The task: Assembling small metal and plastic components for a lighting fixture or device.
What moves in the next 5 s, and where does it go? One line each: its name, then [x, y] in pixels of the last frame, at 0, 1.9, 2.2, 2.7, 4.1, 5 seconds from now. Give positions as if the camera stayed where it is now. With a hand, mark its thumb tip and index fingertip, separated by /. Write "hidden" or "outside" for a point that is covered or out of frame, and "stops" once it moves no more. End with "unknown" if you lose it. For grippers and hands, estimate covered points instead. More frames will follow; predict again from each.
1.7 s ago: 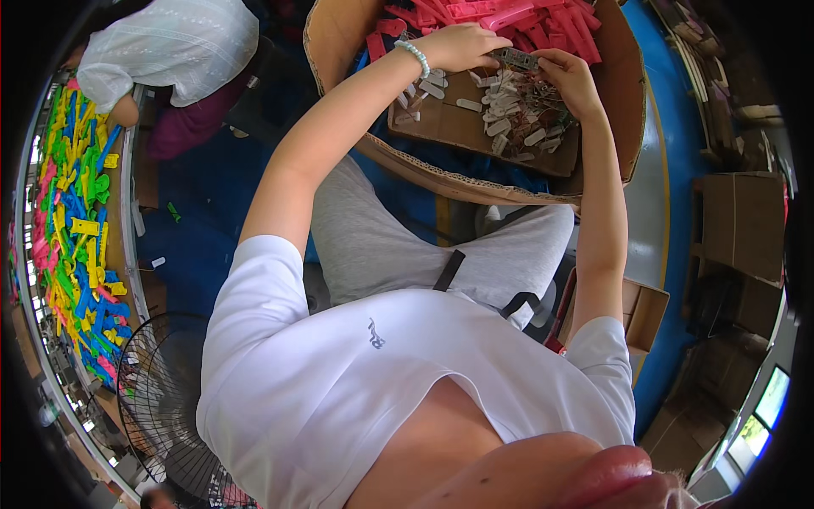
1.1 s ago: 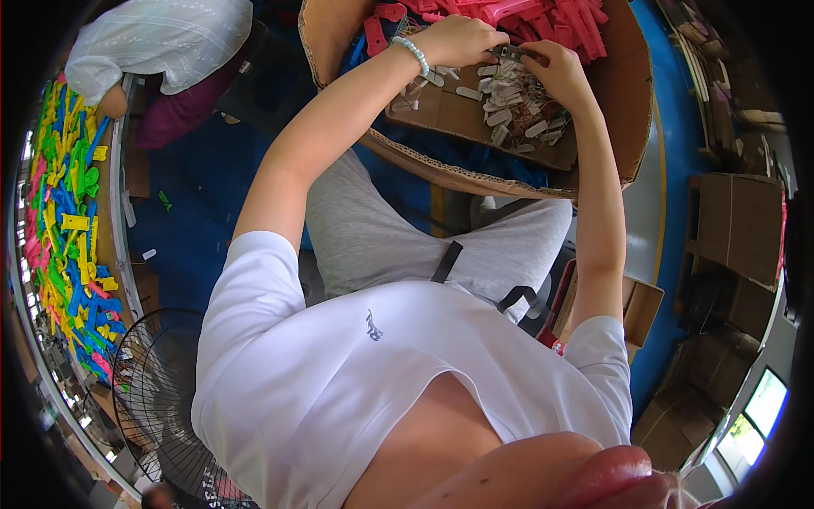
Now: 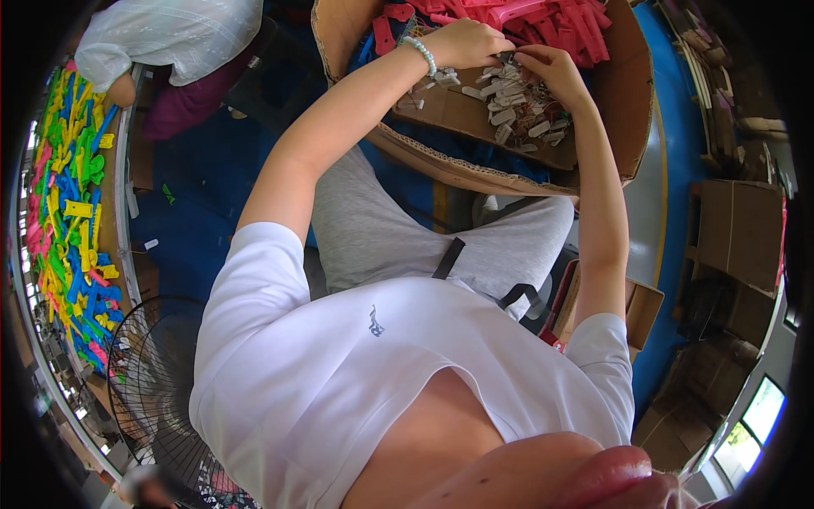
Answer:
circuit board strip with wired white tabs: [507, 57] [509, 54] [513, 53] [515, 55] [530, 40] [545, 43]
left hand: [500, 65]/[509, 49] [498, 60]/[499, 45] [509, 63]/[510, 46] [513, 65]/[516, 48] [519, 35]/[534, 32] [500, 14]/[504, 4]
right hand: [522, 60]/[515, 53] [515, 65]/[514, 51] [526, 60]/[520, 48] [528, 63]/[518, 53] [549, 40]/[539, 34] [551, 40]/[547, 39]

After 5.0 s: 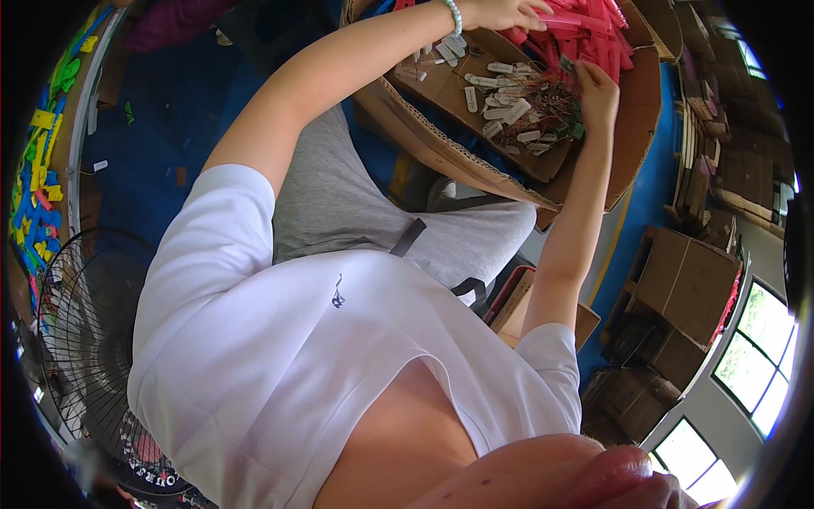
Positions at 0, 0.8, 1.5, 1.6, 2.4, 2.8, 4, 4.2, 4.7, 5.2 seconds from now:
circuit board strip with wired white tabs: hidden [497, 10] [560, 46] [562, 49] [567, 68] [556, 59] [556, 53] [557, 59] [568, 68] [551, 53]
left hand: [543, 24]/[549, 17] outside [543, 28]/[543, 24] [543, 31]/[544, 27] [541, 41]/[543, 36] [547, 51]/[550, 50] [549, 47]/[558, 49] [550, 46]/[559, 51] [544, 38]/[553, 48] [545, 53]/[549, 51]
right hand: [576, 65]/[572, 62] [524, 44]/[528, 31] [588, 68]/[583, 61] [593, 69]/[587, 61] [592, 72]/[587, 66] [581, 61]/[574, 55] [576, 59]/[566, 51] [575, 63]/[565, 53] [575, 66]/[565, 56] [557, 59]/[556, 52]

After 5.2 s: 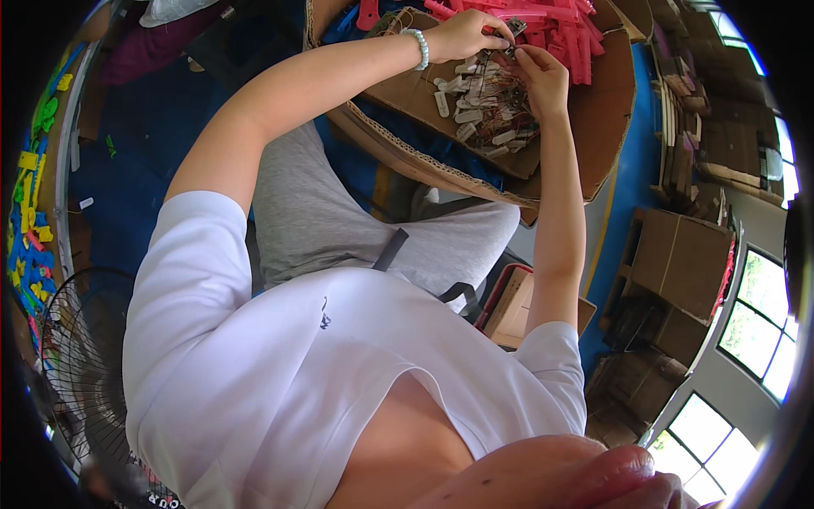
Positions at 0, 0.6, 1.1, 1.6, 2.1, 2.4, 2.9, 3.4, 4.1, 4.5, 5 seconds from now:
circuit board strip with wired white tabs: [511, 46] [512, 48] [518, 58] [499, 52] [505, 53] [500, 51] [502, 54] [502, 49] [507, 46] [529, 59] [530, 71]
left hand: [505, 46]/[509, 44] [499, 45]/[511, 34] [506, 59]/[517, 49] [491, 49]/[505, 38] [497, 44]/[506, 36] [492, 43]/[497, 40] [486, 47]/[483, 45] [493, 42]/[494, 37] [494, 45]/[490, 41] [503, 57]/[501, 44] [464, 16]/[459, 4]
right hand: [518, 51]/[516, 44] [541, 49]/[535, 43] [536, 58]/[534, 52] [510, 52]/[513, 45] [521, 54]/[519, 46] [514, 54]/[512, 46] [510, 62]/[512, 51] [515, 57]/[519, 37] [505, 51]/[514, 45] [526, 59]/[536, 58] [534, 62]/[537, 60]

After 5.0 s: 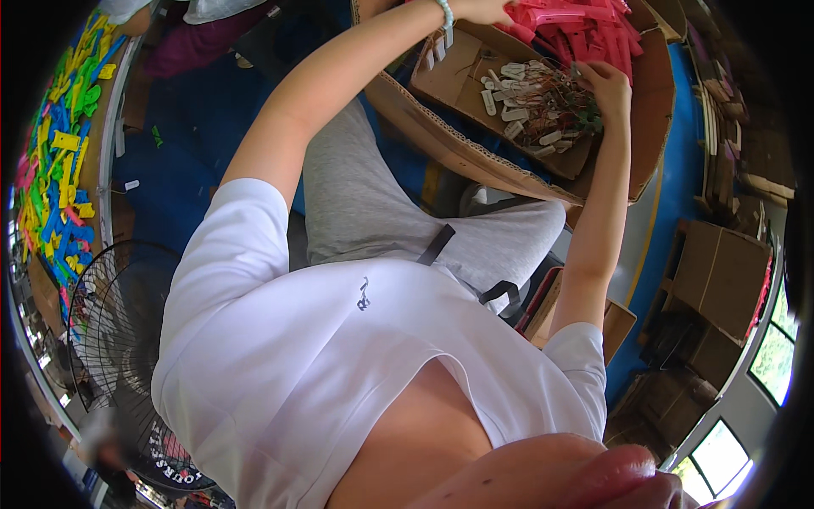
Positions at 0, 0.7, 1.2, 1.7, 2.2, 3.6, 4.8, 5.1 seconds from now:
circuit board strip with wired white tabs: hidden hidden outside [576, 25] [559, 37] [552, 31] [555, 50] [553, 50]
left hand: [510, 17]/[504, 5] [379, 31]/[382, 25] outside [553, 20]/[574, 26] [572, 40]/[579, 14] [551, 0]/outside [558, 35]/[565, 17] [555, 37]/[561, 22]
right hand: [579, 63]/[582, 62] [532, 69]/[538, 53] [559, 60]/[561, 51] [586, 39]/[584, 24] [598, 42]/[598, 30] [566, 53]/[561, 49] [567, 47]/[564, 44] [563, 43]/[558, 40]

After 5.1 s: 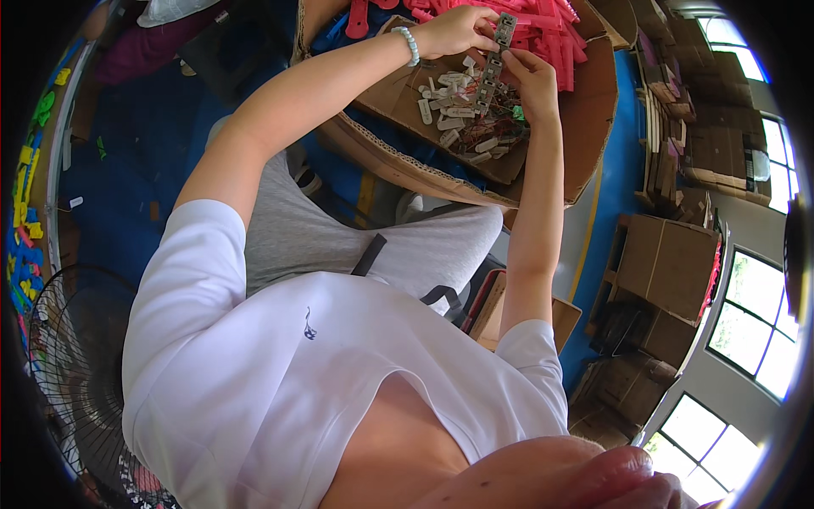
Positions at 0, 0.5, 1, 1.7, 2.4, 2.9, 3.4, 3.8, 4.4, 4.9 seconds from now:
circuit board strip with wired white tabs: [495, 60] [497, 62] [503, 43] [497, 67] [492, 62] [489, 62] [490, 64] [489, 54] [480, 60] [488, 61]
left hand: [499, 47]/[507, 32] [503, 31]/[510, 14] outside [487, 58]/[491, 55] [483, 63]/[469, 57] [479, 70]/[487, 59] [480, 63]/[474, 60] [475, 54]/[466, 52] [471, 61]/[462, 54] [468, 57]/[465, 57]
right hand: [506, 53]/[501, 50] [524, 52]/[514, 48] [523, 65]/[516, 54] [514, 69]/[505, 60] [487, 65]/[495, 57] [495, 70]/[499, 51] [500, 71]/[508, 60] [514, 67]/[525, 66] [480, 67]/[487, 55] [485, 65]/[492, 57]

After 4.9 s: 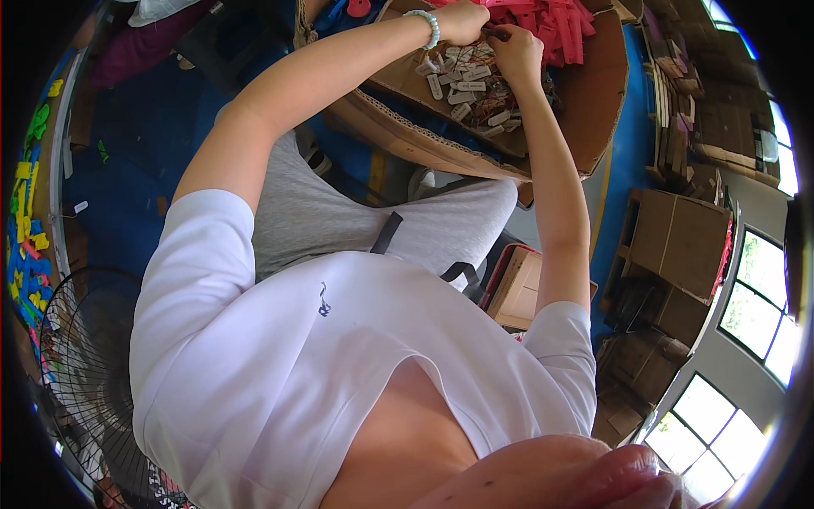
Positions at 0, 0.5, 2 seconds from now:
left hand: [472, 29]/[468, 29] [481, 36]/[476, 32] [491, 32]/[478, 25]
right hand: [490, 36]/[497, 28] [489, 39]/[494, 32] [504, 48]/[517, 40]

